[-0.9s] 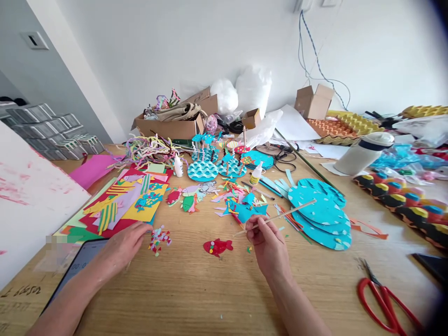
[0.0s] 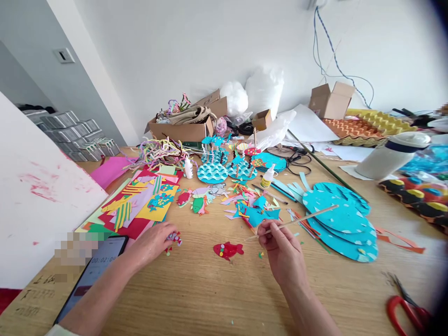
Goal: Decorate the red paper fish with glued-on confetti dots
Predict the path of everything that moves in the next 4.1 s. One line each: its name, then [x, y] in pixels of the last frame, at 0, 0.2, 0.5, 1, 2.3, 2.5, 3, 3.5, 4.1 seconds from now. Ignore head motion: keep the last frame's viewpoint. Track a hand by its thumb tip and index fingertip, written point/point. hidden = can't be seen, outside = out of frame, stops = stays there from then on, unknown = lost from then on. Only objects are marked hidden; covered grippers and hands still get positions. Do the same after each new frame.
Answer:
thin wooden stick: [294, 221] [293, 222] [294, 223] [294, 222] [294, 221] [293, 221] [294, 220] [294, 221] [254, 231]
left hand: [170, 241]/[177, 236] [169, 240]/[176, 237] [170, 239]/[174, 239] [170, 238]/[171, 242] [168, 240]/[174, 236] [167, 238]/[169, 242] [164, 242]/[166, 246] [164, 243]/[167, 246] [188, 234]/[187, 240]
right hand: [270, 223]/[263, 227] [270, 223]/[264, 227] [270, 223]/[264, 227] [270, 224]/[263, 228] [269, 223]/[263, 228] [268, 224]/[262, 229] [268, 224]/[262, 229] [268, 224]/[262, 229] [239, 238]/[242, 248]

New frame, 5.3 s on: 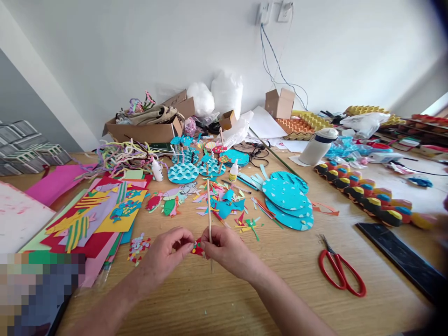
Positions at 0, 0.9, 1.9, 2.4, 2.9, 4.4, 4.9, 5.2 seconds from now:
thin wooden stick: [210, 222] [225, 217] [221, 223] [219, 225] stops
right hand: [204, 246]/[204, 252] [212, 229]/[211, 236] [207, 233]/[206, 242] [206, 236]/[203, 244] stops

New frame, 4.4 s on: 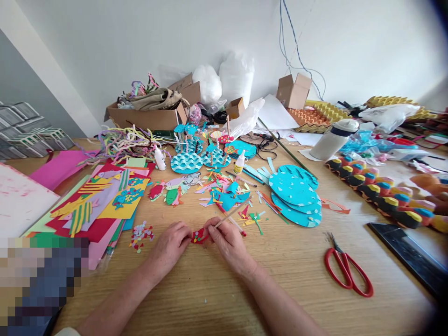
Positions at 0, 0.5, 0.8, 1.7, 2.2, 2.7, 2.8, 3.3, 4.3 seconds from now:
thin wooden stick: [225, 217] [222, 220] [223, 219] [225, 220] [225, 219] [221, 220] [226, 216] [262, 207] [277, 207]
left hand: [189, 238]/[193, 243] [189, 239]/[192, 243] [190, 238]/[192, 243] [189, 238]/[192, 243] [190, 238]/[193, 243] [190, 238]/[193, 243] [190, 238]/[192, 243] [174, 234]/[174, 238] unknown
right hand: [209, 227]/[205, 235] [205, 229]/[201, 238] [208, 229]/[203, 237] [209, 227]/[205, 237] [208, 228]/[203, 238] [206, 231]/[202, 240] [212, 226]/[209, 233] [262, 200]/[260, 208] [279, 201]/[283, 212]

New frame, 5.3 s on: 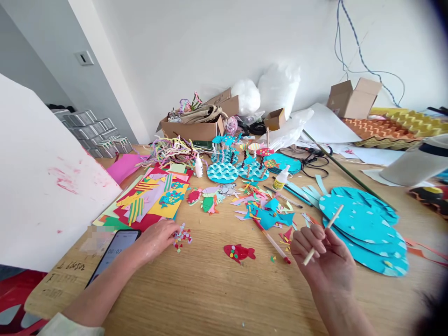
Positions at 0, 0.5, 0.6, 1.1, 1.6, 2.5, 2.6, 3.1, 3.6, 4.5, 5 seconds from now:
thin wooden stick: [323, 235] [325, 235] [326, 235] [327, 235] [318, 234] [313, 233] [313, 232] [314, 233] stops
left hand: [174, 240]/[180, 238] [180, 235]/[186, 235] [182, 234]/[186, 235] [182, 231]/[182, 235] [199, 233]/[196, 234] [177, 233]/[179, 238] [179, 236]/[181, 240] [181, 235]/[182, 239] [171, 236]/[174, 240] [175, 237]/[176, 243] [176, 237]/[175, 242]
right hand: [325, 231]/[325, 242] [326, 232]/[326, 241] [326, 231]/[326, 241] [327, 231]/[325, 241] [316, 232]/[312, 242] [310, 233]/[305, 241] [310, 233]/[304, 241] [311, 232]/[306, 242] stops

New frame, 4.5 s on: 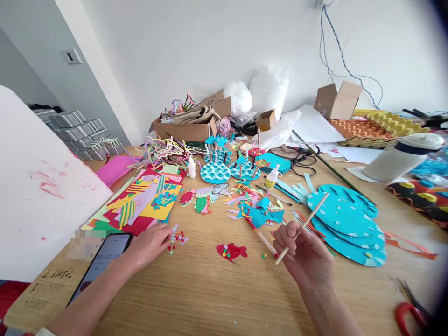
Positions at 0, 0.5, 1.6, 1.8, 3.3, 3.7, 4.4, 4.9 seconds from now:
thin wooden stick: [302, 229] [303, 228] [248, 235] [239, 226] [264, 219] [263, 222] [261, 223] [258, 226]
yellow confetti dot: hidden hidden [209, 236] hidden hidden hidden hidden [233, 247]
left hand: [167, 238]/[169, 244] [168, 239]/[168, 244] [208, 238]/[206, 238] [218, 242]/[219, 237] [226, 243]/[227, 249] [227, 243]/[228, 249] [228, 244]/[229, 248] [220, 242]/[223, 249]
right hand: [299, 228]/[294, 238] [300, 227]/[296, 237] [229, 252]/[235, 257] [227, 248]/[226, 249] [250, 227]/[248, 233] [250, 228]/[248, 235] [248, 231]/[244, 236] [243, 233]/[238, 236]

